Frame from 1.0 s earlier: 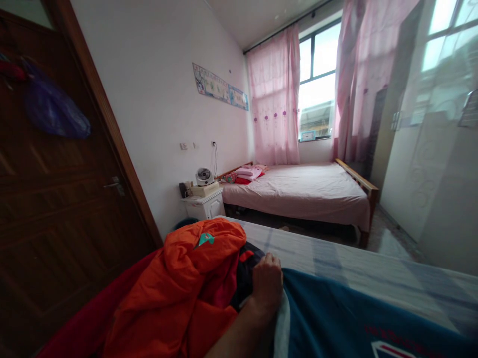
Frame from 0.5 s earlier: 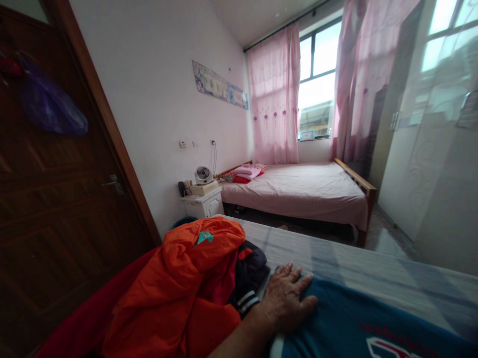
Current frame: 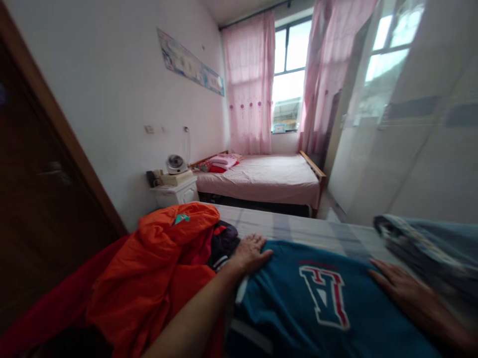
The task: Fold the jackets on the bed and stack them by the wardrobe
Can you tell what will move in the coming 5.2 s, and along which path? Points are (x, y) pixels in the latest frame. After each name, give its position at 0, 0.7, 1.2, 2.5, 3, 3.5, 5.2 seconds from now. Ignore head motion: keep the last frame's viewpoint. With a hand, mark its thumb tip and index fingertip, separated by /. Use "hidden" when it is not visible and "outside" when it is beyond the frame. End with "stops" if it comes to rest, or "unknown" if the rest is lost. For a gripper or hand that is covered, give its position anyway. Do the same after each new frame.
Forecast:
teal jacket with white stripe: (317, 296) (322, 326) (318, 323) outside outside outside outside
left hand: (272, 253)/(266, 240) (287, 316)/(284, 281) (251, 273)/(248, 272) (453, 341)/(450, 326) (402, 351)/(393, 320) (379, 331)/(390, 324) (336, 342)/(331, 305)
right hand: (377, 281)/(364, 270) (355, 329)/(343, 299) (336, 292)/(332, 266) (443, 330)/(413, 313) (429, 321)/(437, 309) unknown

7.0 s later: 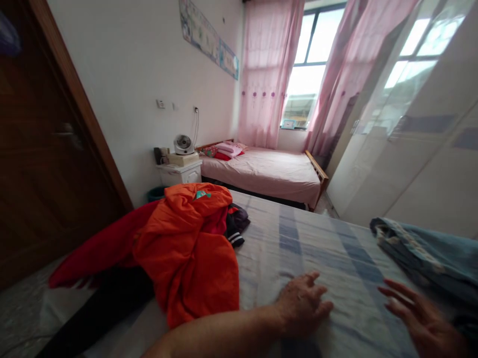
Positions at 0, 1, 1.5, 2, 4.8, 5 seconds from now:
orange hooded jacket: (190, 249) (190, 249) (207, 273) (293, 296) (299, 277) (289, 269)
left hand: (335, 309)/(330, 292) (179, 223)/(178, 211) (234, 209)/(233, 217) unknown
right hand: (380, 294)/(374, 280) (350, 296)/(341, 289) (351, 297)/(341, 290) (355, 300)/(342, 294) (382, 234)/(373, 228) (389, 320)/(391, 289)

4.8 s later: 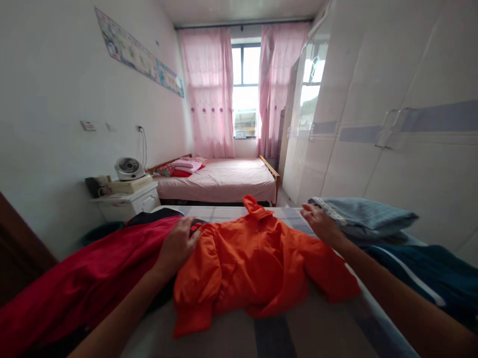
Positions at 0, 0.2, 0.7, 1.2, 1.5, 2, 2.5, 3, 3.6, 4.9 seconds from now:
orange hooded jacket: (258, 264) (250, 261) (269, 250) (284, 309) (285, 304) (268, 264) (259, 264) (260, 276) (261, 277) (268, 282)
left hand: (202, 233)/(200, 218) (210, 309)/(223, 267) (217, 241)/(224, 237) (225, 265)/(227, 264) (232, 264)/(230, 260) (223, 194)/(223, 196) (231, 313)/(237, 279) (214, 312)/(228, 299) (216, 330)/(231, 311) (199, 323)/(215, 322)
right hand: (304, 209)/(301, 206) (318, 268)/(317, 246) (333, 230)/(322, 223) (368, 269)/(353, 261) (329, 264)/(330, 268) (318, 195)/(313, 196) (304, 278)/(295, 252) (340, 285)/(322, 265) (349, 287)/(340, 274) (385, 311)/(360, 298)

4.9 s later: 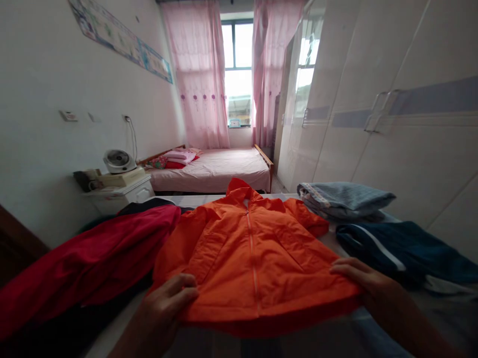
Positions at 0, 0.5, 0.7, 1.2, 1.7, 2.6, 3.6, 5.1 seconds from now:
orange hooded jacket: (250, 259) (258, 275) (256, 277) (255, 266) (271, 261) (262, 266) (255, 251) (259, 256)
left hand: (184, 294)/(199, 293) (179, 293)/(180, 274) (170, 278)/(160, 263) (148, 200)/(153, 197) (258, 295)/(271, 293) (212, 270)/(211, 249) (211, 240)/(214, 245) (217, 250)/(221, 237)
right hand: (352, 276)/(332, 268) (356, 299)/(335, 269) (295, 261)/(278, 246) (263, 263)/(255, 253) (267, 260)/(260, 247) (289, 235)/(284, 238) (228, 192)/(230, 199) (271, 248)/(266, 235)

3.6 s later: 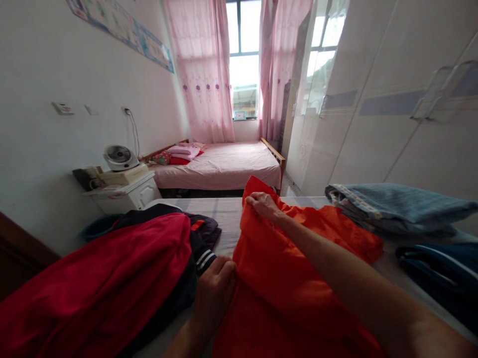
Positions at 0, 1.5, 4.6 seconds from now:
left hand: (232, 268)/(237, 274) (239, 278)/(242, 258) unknown
right hand: (247, 198)/(249, 206) (318, 285)/(305, 260) (296, 214)/(289, 214)

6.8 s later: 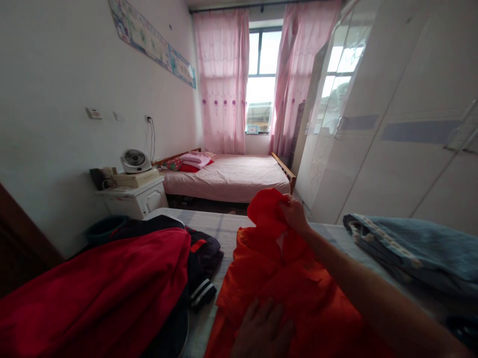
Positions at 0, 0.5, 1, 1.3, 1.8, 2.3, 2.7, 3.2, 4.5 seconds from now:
orange hooded jacket: (284, 293) (299, 319) (294, 328) outside outside outside outside outside outside
left hand: outside/(291, 322) outside/(297, 318) outside/(296, 325) outside/(298, 333) outside (240, 307)/(233, 316) (228, 316)/(230, 316) (218, 303)/(219, 301) outside/(259, 312)
right hand: (282, 204)/(280, 202) (332, 259)/(314, 249) (284, 257)/(285, 245) (309, 254)/(306, 246) unknown

